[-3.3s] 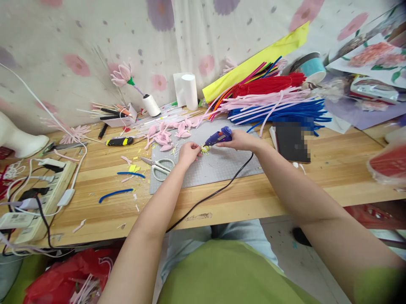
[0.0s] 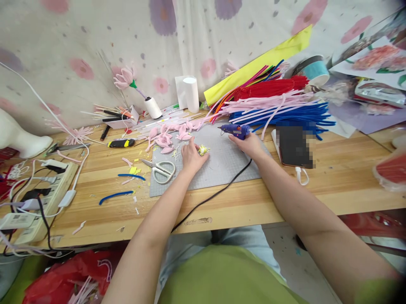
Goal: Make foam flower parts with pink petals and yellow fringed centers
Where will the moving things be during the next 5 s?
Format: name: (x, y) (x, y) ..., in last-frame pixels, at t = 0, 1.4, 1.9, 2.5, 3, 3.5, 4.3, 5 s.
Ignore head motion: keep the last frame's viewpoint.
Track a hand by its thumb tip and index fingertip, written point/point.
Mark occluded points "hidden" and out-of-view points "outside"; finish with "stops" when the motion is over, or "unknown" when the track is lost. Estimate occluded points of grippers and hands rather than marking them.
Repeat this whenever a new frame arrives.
left hand: (206, 154)/(196, 137) (198, 153)/(192, 141) (196, 153)/(190, 141) (190, 154)/(189, 140) (199, 156)/(197, 143) (199, 155)/(192, 141) (200, 152)/(195, 141) (200, 152)/(195, 141)

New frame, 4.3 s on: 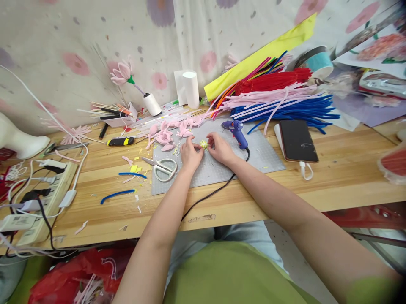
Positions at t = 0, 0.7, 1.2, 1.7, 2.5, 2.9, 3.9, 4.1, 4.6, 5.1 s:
left hand: (201, 149)/(196, 137) (202, 148)/(196, 138) (201, 148)/(197, 138) (199, 149)/(197, 138) (196, 146)/(193, 134) (196, 145)/(193, 132) (191, 146)/(191, 133) (190, 148)/(190, 135) (202, 149)/(194, 137) (200, 148)/(194, 137)
right hand: (211, 148)/(207, 139) (210, 149)/(206, 140) (209, 149)/(207, 140) (211, 148)/(207, 139) (208, 149)/(207, 142) (202, 147)/(206, 137) (205, 148)/(204, 137) (209, 148)/(207, 137) stops

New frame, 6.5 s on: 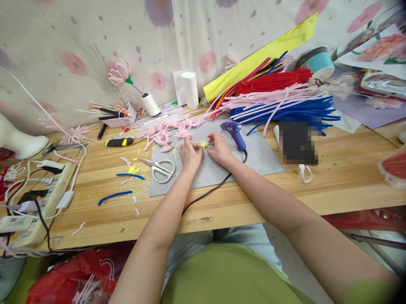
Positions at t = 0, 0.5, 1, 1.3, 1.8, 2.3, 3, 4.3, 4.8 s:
small bunch of pale stamens: (174, 151) (174, 151) (174, 151) (174, 151) (174, 151) (174, 151) (175, 150) (182, 147) (182, 148)
left hand: (199, 149)/(194, 138) (198, 150)/(194, 137) (194, 152)/(194, 137) (194, 153)/(197, 136) (182, 150)/(177, 137) (168, 142)/(165, 131) (171, 148)/(175, 137) (183, 148)/(179, 140) (189, 147)/(183, 143)
right hand: (210, 149)/(207, 139) (207, 149)/(206, 139) (210, 149)/(207, 139) (206, 148)/(206, 139) (213, 149)/(210, 139) (211, 140)/(212, 141) (202, 146)/(203, 150) (189, 145)/(188, 144) (187, 148)/(187, 147)

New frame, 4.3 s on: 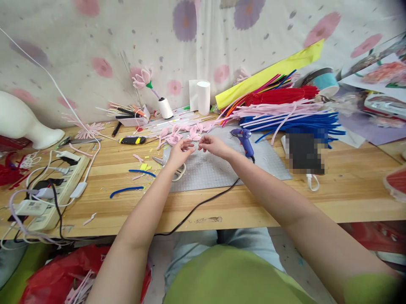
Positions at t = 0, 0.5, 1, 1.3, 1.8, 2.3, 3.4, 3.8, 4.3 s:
white-handled scissors: (170, 167) (170, 167) (170, 167) (170, 167) (170, 167) (170, 167) (170, 167) (170, 167) (172, 156)
small bunch of pale stamens: (195, 148) (196, 149) (196, 150) (195, 149) (198, 152) (199, 154) (199, 151) (165, 140) (146, 147)
left hand: (194, 149)/(191, 141) (201, 148)/(195, 144) (200, 149)/(195, 144) (199, 147)/(194, 143) (197, 147)/(195, 148) (199, 151)/(197, 151) (201, 146)/(200, 146) (169, 136)/(166, 139) (147, 143)/(145, 145)
right hand: (200, 146)/(200, 145) (198, 149)/(199, 149) (199, 151)/(200, 150) (198, 151)/(197, 147) (197, 152)/(200, 155) (198, 154)/(202, 157) (199, 149)/(200, 153) (183, 164)/(184, 162) (173, 161)/(176, 163)

